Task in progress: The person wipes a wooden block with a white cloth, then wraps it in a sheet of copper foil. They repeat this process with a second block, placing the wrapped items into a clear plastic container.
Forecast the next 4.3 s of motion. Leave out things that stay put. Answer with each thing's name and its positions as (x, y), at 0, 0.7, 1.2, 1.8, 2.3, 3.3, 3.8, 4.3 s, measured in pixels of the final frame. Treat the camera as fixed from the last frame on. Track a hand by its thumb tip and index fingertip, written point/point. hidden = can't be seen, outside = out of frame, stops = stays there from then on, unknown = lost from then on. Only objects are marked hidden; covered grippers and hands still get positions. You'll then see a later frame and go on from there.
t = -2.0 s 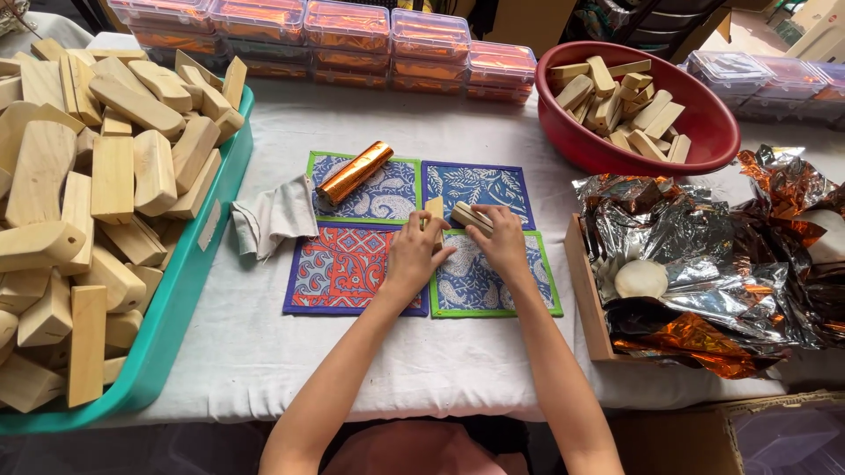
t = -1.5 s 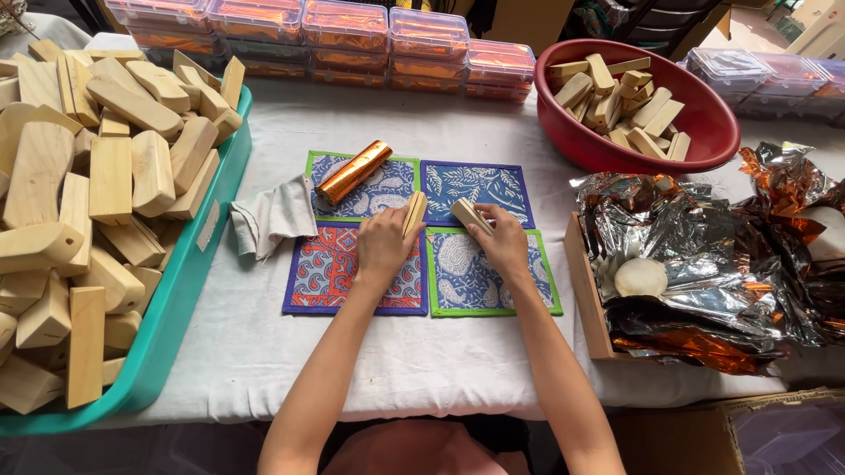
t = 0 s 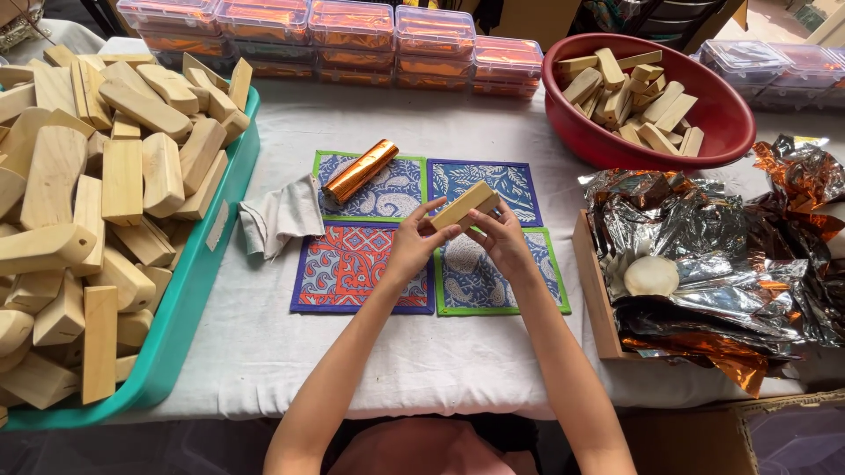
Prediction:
stack of small wooden blocks: (463, 207) (457, 229) (457, 230) (461, 232) stops
left hand: (460, 230)/(445, 198) (444, 247)/(441, 217) (438, 245)/(434, 212) (440, 248)/(437, 220) (441, 254)/(436, 227) stops
right hand: (474, 213)/(478, 193) (468, 242)/(463, 212) (469, 245)/(466, 218) (473, 252)/(473, 224) (473, 258)/(472, 230) unknown

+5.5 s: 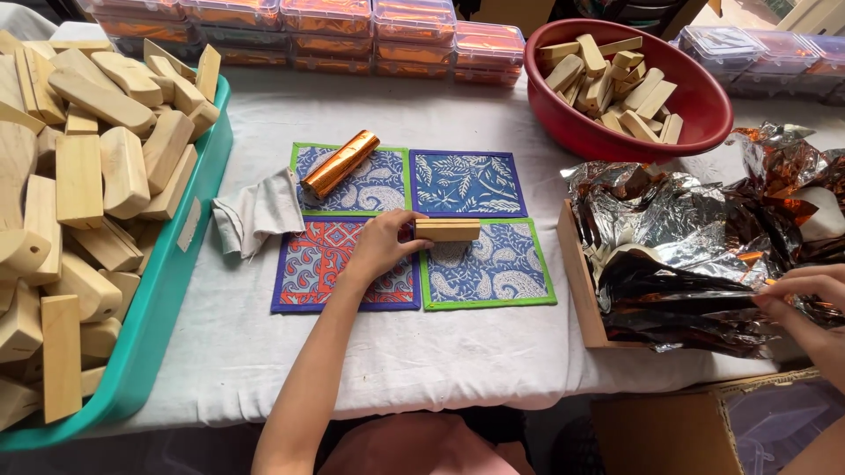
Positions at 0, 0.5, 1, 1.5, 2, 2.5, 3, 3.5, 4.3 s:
stack of small wooden blocks: (446, 230) (447, 231) (446, 232) (445, 232) (493, 203) (483, 211) (489, 215) (489, 220) (460, 206)
copper and silver foil sheet: (753, 293) (673, 200) (429, 180) (418, 181) (410, 182) (413, 186) (414, 183) (412, 184) (449, 193)
left hand: (431, 247)/(422, 220) (434, 248)/(424, 215) (407, 199)/(386, 171) (409, 216)/(394, 185) (432, 251)/(418, 221) (443, 256)/(432, 225) (443, 254)/(431, 225) (441, 253)/(431, 227) (468, 264)/(469, 250)
right hand: (759, 302)/(765, 301) (710, 145)/(727, 143) (411, 232)/(415, 222) (473, 211)/(481, 185) (498, 226)/(502, 205) (471, 231)/(487, 186) (499, 229)/(492, 192) (489, 240)/(490, 208) (456, 224)/(461, 193)

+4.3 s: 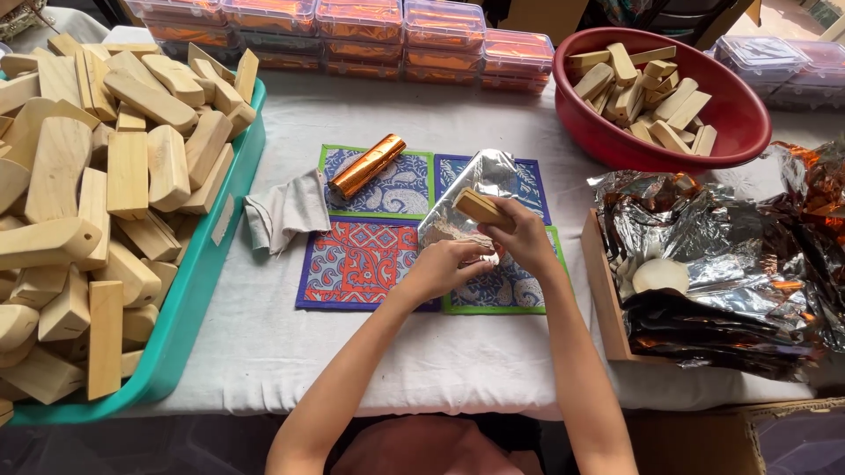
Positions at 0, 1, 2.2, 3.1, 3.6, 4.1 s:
stack of small wooden blocks: (483, 211) (475, 239) stops
copper and silver foil sheet: (473, 198) (490, 201) (470, 198) stops
left hand: (490, 269)/(491, 255) (444, 221)/(420, 184) (464, 251)/(462, 224) (468, 266)/(468, 236) (466, 255)/(468, 209) (462, 258)/(464, 210)
right hand: (479, 229)/(484, 198) (484, 256)/(471, 225) (475, 248)/(473, 217) (483, 263)/(480, 225) stops

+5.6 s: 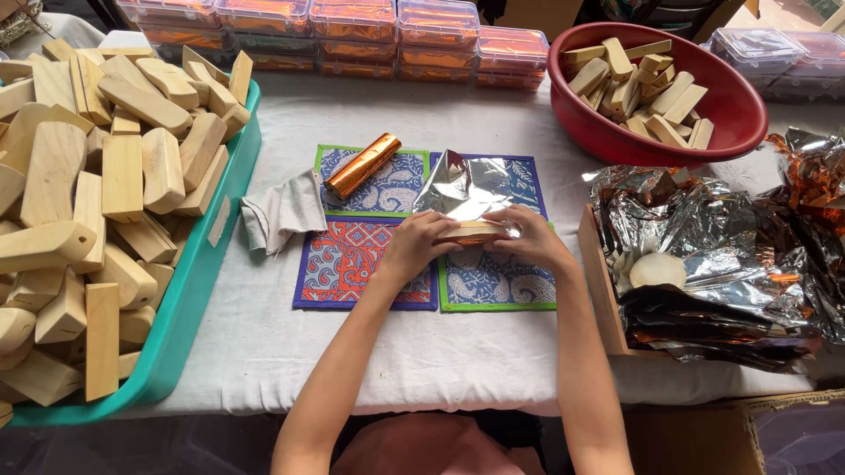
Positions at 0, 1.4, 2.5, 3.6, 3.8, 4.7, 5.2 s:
copper and silver foil sheet: (467, 194) (470, 201) (472, 203) (468, 211) (467, 215) stops
left hand: (458, 248)/(457, 224) (468, 249)/(466, 227) (463, 253)/(464, 229) (463, 241)/(454, 222) (463, 254)/(455, 229) (460, 243)/(439, 225) (461, 252)/(457, 218)
right hand: (488, 252)/(483, 218) (485, 230)/(483, 216) (481, 238)/(480, 219) (477, 242)/(477, 229) (477, 251)/(476, 228) (470, 240)/(471, 223) (468, 244)/(473, 224)

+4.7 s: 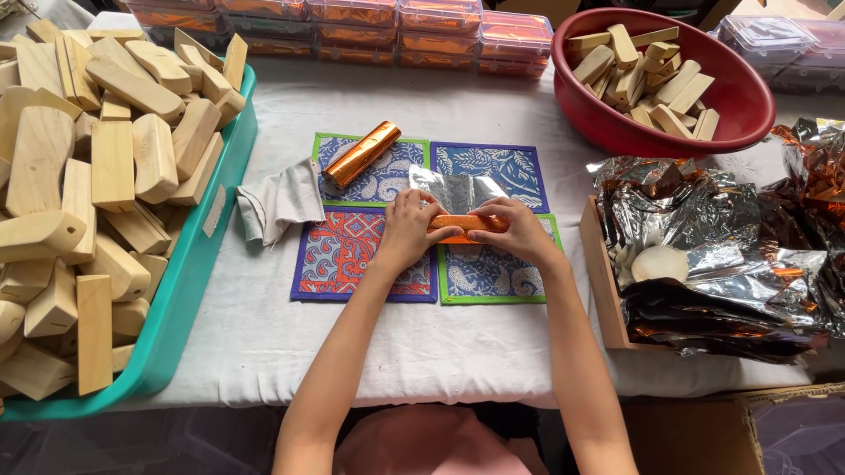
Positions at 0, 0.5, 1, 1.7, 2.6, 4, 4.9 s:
copper and silver foil sheet: (463, 211) (464, 211) (464, 213) (469, 217) (468, 230) (473, 194) (460, 207)
left hand: (461, 235)/(440, 217) (462, 245)/(458, 210) (459, 236)/(451, 206) (458, 235)/(447, 216) (453, 223)/(439, 222) (461, 211)/(443, 191) (460, 217)/(422, 162)
right hand: (472, 233)/(473, 216) (469, 236)/(474, 217) (482, 246)/(481, 214) (481, 234)/(489, 217) (481, 227)/(492, 221) (489, 197)/(474, 189) (470, 219)/(471, 201)

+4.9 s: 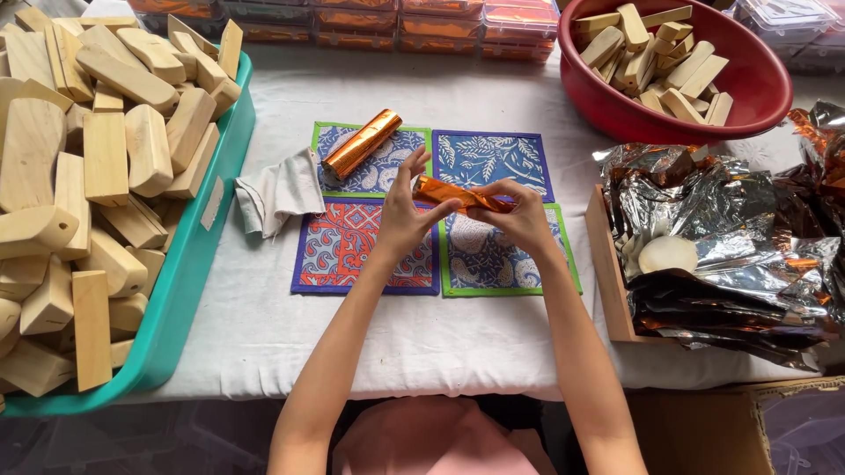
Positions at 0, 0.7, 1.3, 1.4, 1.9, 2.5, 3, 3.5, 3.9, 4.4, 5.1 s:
copper and silver foil sheet: (463, 197) (466, 214) (474, 217) (474, 217) (481, 214) (490, 214) (487, 215) (488, 213) (474, 212) (467, 207) (468, 204)
left hand: (463, 207)/(424, 150) (458, 214)/(455, 207) (469, 226)/(468, 207) (470, 225)/(469, 204) (469, 224)/(466, 212) (468, 222)/(466, 210) (467, 220)/(465, 208) (468, 221)/(466, 207) (464, 229)/(466, 202) (456, 220)/(467, 194) (462, 223)/(467, 190)
right hand: (473, 209)/(475, 191) (474, 218)/(472, 208) (477, 211)/(474, 206) (478, 210)/(475, 206) (484, 203)/(484, 202) (524, 191)/(533, 171) (505, 203)/(511, 182) (510, 188)/(519, 173) (475, 231)/(474, 203) (480, 229)/(475, 197) (477, 228)/(476, 189)

